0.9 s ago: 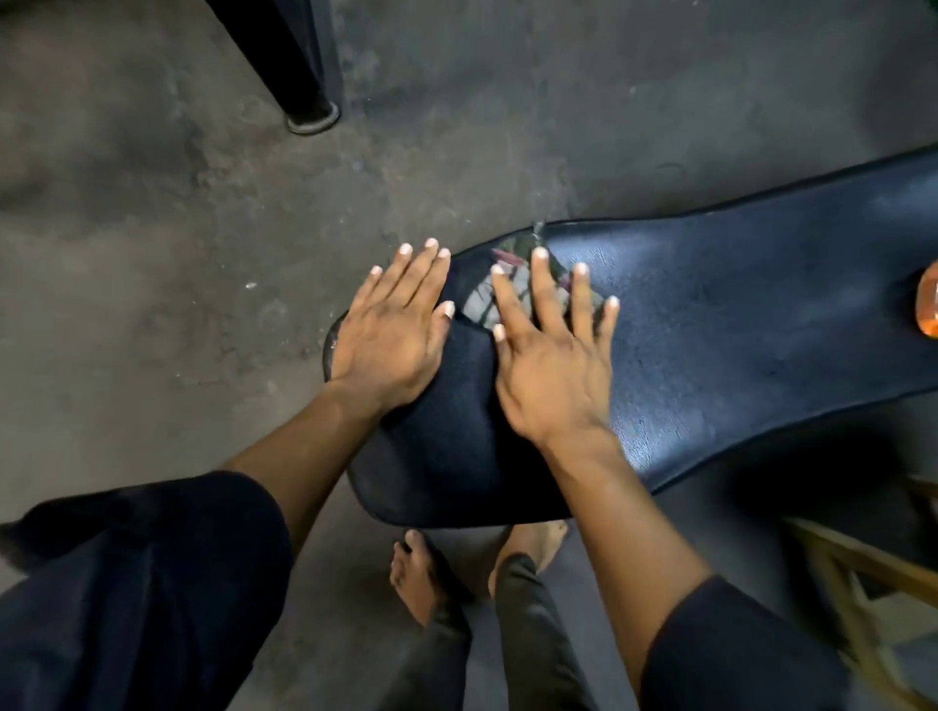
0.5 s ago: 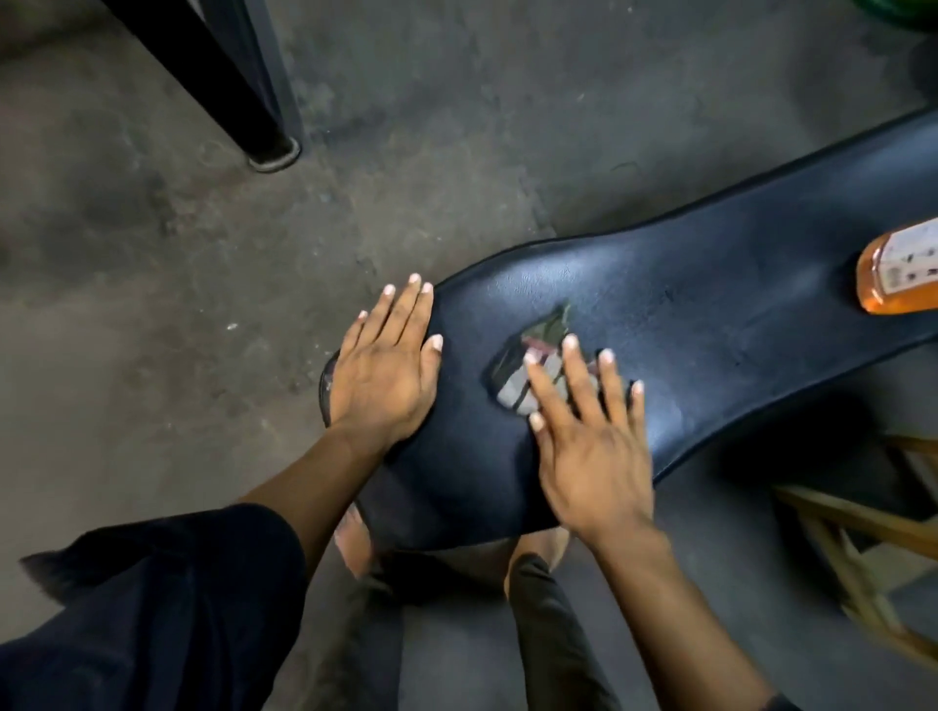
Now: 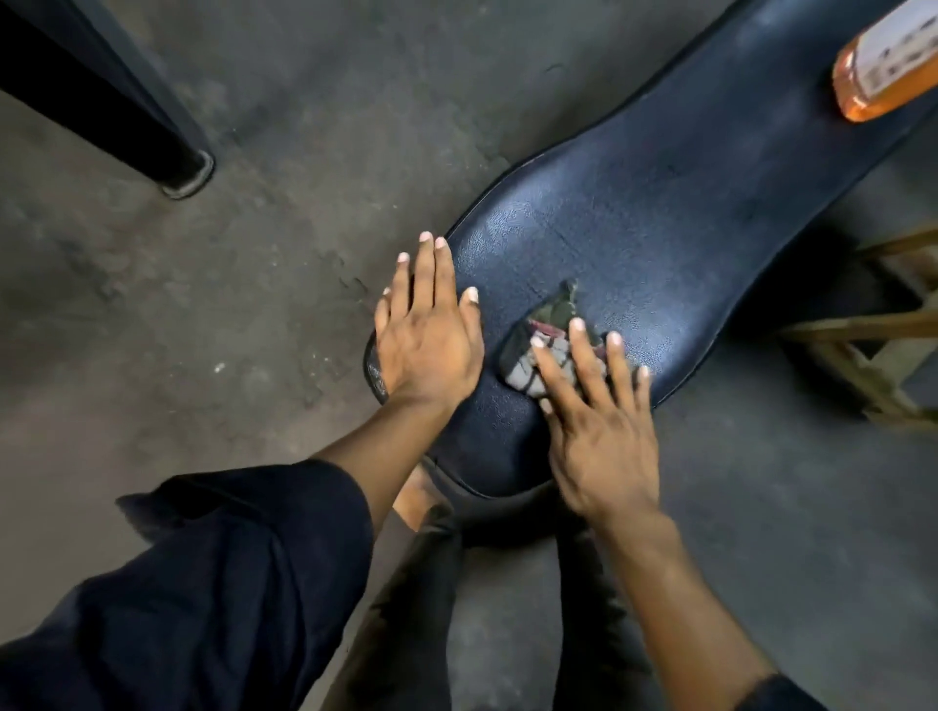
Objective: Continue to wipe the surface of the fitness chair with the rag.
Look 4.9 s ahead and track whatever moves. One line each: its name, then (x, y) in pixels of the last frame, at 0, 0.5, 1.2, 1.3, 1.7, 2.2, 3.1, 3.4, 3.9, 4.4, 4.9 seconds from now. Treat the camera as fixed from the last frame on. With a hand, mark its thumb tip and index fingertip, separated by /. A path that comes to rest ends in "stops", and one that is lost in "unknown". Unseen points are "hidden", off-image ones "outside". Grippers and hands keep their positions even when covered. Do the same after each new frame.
grey striped rag: (551, 349) (514, 414) (474, 442) (483, 446) (584, 294) (552, 283) (543, 225) (542, 238) (645, 249) (803, 186) outside
left hand: (463, 292)/(432, 244) (461, 291)/(433, 242) (461, 290)/(435, 242) (461, 291)/(435, 242) (463, 294)/(432, 246) (461, 294)/(428, 247) (470, 289)/(430, 246) (486, 277)/(463, 221) (607, 261)/(583, 191) (776, 207)/(742, 128) outside
right hand: (555, 402)/(549, 343) (513, 474)/(517, 408) (465, 510)/(465, 438) (488, 501)/(487, 433) (582, 337)/(598, 274) (563, 323)/(564, 256) (536, 260)/(555, 200) (531, 277)/(546, 213) (675, 270)/(645, 225) (847, 218)/(816, 158) outside

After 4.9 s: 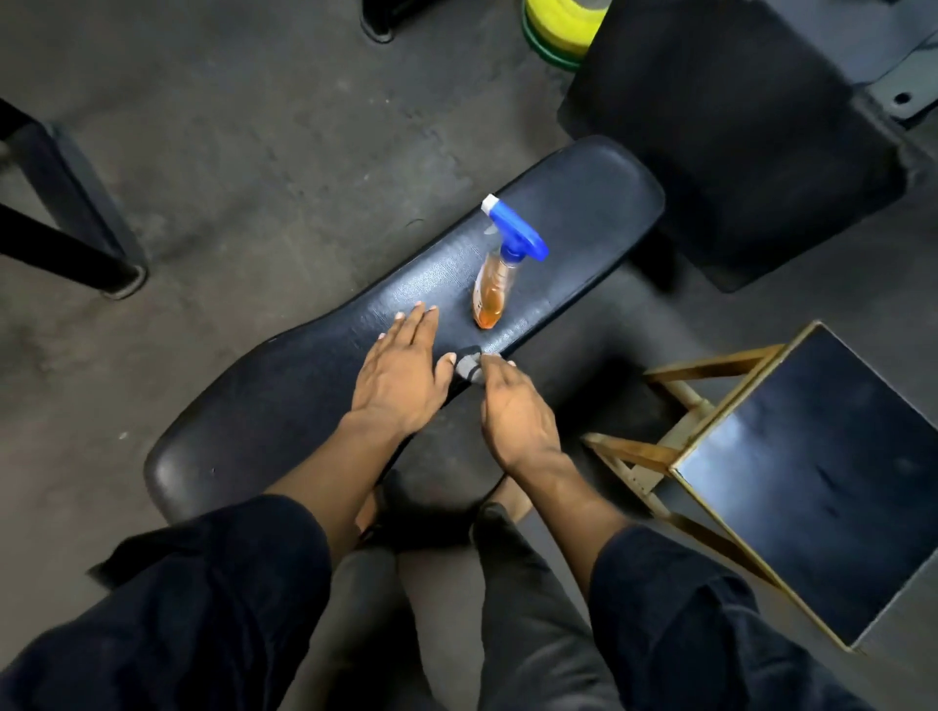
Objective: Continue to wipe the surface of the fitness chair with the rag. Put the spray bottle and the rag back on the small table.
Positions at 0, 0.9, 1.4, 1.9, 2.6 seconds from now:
grey striped rag: (475, 367) (531, 295) (596, 310) (841, 415) (893, 502)
spray bottle with blue trigger: (501, 267) (509, 278) (543, 289) (746, 380) (846, 449)
left hand: (446, 355)/(427, 306) (512, 292)/(488, 261) (550, 300)/(540, 273) (823, 416)/(838, 359) outside
right hand: (501, 396)/(490, 353) (547, 327)/(545, 296) (603, 341)/(608, 310) (848, 460)/(857, 426) (892, 530)/(895, 492)

